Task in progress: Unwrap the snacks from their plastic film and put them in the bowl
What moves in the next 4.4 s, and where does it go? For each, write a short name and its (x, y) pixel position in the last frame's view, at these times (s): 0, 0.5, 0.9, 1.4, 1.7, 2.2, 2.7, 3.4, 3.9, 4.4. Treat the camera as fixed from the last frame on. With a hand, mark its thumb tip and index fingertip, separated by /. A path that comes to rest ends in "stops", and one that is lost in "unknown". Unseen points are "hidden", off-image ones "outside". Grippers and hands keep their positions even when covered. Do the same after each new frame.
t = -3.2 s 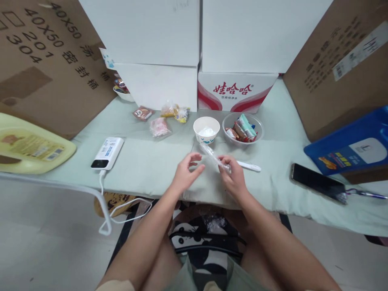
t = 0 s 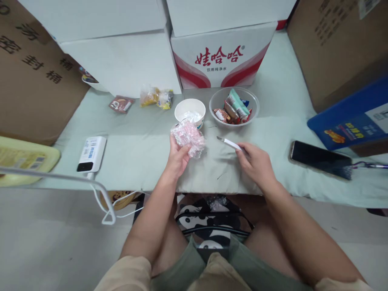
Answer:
pink snack packets: (188, 137) (178, 139) (177, 150) (179, 163) (177, 162) (186, 164) (194, 157) (205, 158) (205, 150) (219, 89)
clear plastic film of the pink snacks: (188, 139) (176, 141) (175, 153) (175, 166) (168, 163) (178, 164) (175, 185) (143, 152) (104, 150) (84, 141)
white utility knife: (232, 145) (203, 153) (224, 145) (232, 146) stops
left hand: (193, 145)/(181, 129) (190, 149)/(171, 132) (189, 158)/(176, 142) (176, 156)/(169, 143) (159, 142)/(153, 139) (182, 166)/(174, 173) (167, 156)/(167, 160) (111, 151)/(130, 161) (90, 150)/(113, 157) (104, 140)/(124, 149)
right hand: (235, 151)/(231, 150) (206, 159)/(206, 168) (227, 148)/(226, 147) (197, 167)/(192, 154) (203, 168)/(197, 170) (189, 212)/(187, 215) (185, 163)/(192, 150) (207, 155)/(200, 147) (210, 152)/(210, 143) (228, 84)/(218, 84)

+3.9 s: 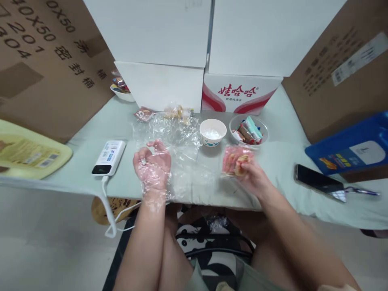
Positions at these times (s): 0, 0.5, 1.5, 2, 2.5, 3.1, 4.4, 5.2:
pink snack packets: (236, 161) (242, 114) (235, 121) (235, 125) stops
clear plastic film of the pink snacks: (169, 150) (167, 143) (172, 142) (170, 145) (172, 146) (187, 161) (216, 181) (212, 191)
left hand: (139, 149)/(151, 159) (152, 142)/(164, 152) (155, 142)/(163, 153) (155, 143)/(162, 152) (155, 144)/(165, 151) (161, 151)/(178, 156) (184, 180)/(177, 177) (193, 166)/(190, 159)
right hand: (239, 163)/(236, 156) (248, 111)/(239, 109) (237, 121)/(226, 116) (233, 116)/(229, 113) unknown

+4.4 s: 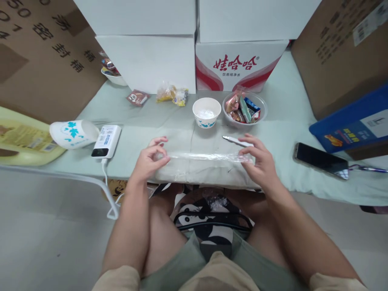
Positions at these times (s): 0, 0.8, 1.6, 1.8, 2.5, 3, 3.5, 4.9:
clear plastic film of the pink snacks: (205, 159) (203, 170) (201, 159) (206, 159) (204, 159) (209, 162) (208, 156) (207, 160)
left hand: (173, 159)/(166, 157) (184, 147)/(182, 141) (163, 126)/(179, 129) (203, 151)/(205, 150) (197, 151)/(196, 146) (201, 155)/(200, 151) (198, 150)/(196, 143) (190, 153)/(193, 138)
right hand: (238, 154)/(238, 156) (241, 160)/(246, 149) (211, 147)/(215, 148) (213, 145)/(216, 145) (220, 147)/(216, 142) (218, 145)/(225, 125) (218, 152)/(225, 127) (222, 148)/(220, 142)

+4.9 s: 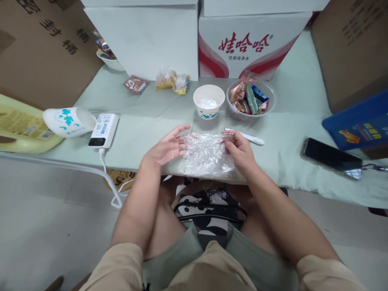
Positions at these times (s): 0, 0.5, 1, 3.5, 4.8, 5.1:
clear plastic film of the pink snacks: (206, 154) (208, 144) (206, 143) hidden hidden hidden
yellow snack packets: (181, 83) (181, 83) (181, 83) (181, 83) (201, 133) (204, 140)
clear plastic film of the yellow snacks: (181, 82) (181, 82) (181, 82) (181, 82) (206, 136) (206, 141)
left hand: (188, 146)/(192, 130) (200, 145)/(198, 133) (199, 141)/(197, 136) (180, 133)/(181, 132) (182, 129)/(189, 119) (194, 139)/(202, 130)
right hand: (222, 141)/(221, 135) (217, 144)/(232, 122) (216, 144)/(213, 141) unknown

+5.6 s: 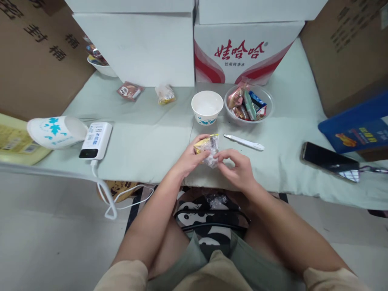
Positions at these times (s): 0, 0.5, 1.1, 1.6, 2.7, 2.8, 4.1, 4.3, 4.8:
white utility knife: (244, 142) (244, 142) (244, 142) (234, 137) (249, 143) stops
yellow snack packets: (207, 147) (207, 156) (211, 143) (196, 135) (207, 146) (208, 147) (211, 147) (211, 149) (217, 145)
clear plastic film of the yellow snacks: (210, 152) (207, 156) (211, 145) (198, 135) (206, 144) (205, 144) (208, 148) (210, 151) (210, 159)
left hand: (213, 153)/(210, 138) (211, 167)/(213, 148) (211, 151)/(203, 135) (201, 141)/(193, 133) (192, 135)/(184, 136) (199, 140)/(192, 145) (203, 151)/(197, 155) (203, 149)/(197, 152) (205, 147)/(197, 151)
right hand: (218, 162)/(218, 165) (212, 161)/(214, 141) (217, 151)/(221, 141) (242, 146)/(235, 149) (227, 157)/(224, 143) (217, 161)/(216, 140) (221, 156)/(222, 150) (228, 154)/(219, 147) (214, 156)/(218, 138)

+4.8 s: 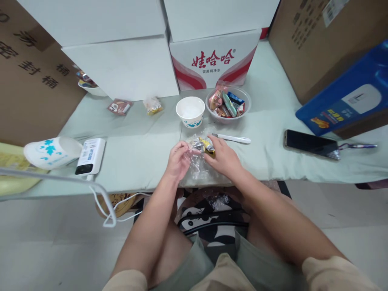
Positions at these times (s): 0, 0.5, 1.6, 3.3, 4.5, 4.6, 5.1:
yellow snack packets: (205, 145) (201, 150) (198, 155) (240, 86) (237, 92) (236, 95) (234, 101)
clear plastic film of the yellow snacks: (198, 158) (194, 162) (143, 164) (143, 163) (140, 158) (141, 157) (142, 161)
left hand: (191, 147)/(185, 152) (186, 150)/(181, 155) (116, 153)/(124, 161) (120, 142)/(129, 158) (117, 141)/(130, 157) (118, 140)/(130, 157) (120, 144)/(127, 158)
right hand: (203, 155)/(205, 138) (200, 157)/(200, 145) (194, 157)/(201, 140) (242, 94)/(241, 86) (242, 93)/(244, 87) (240, 95)/(243, 92) (236, 96)/(239, 89)

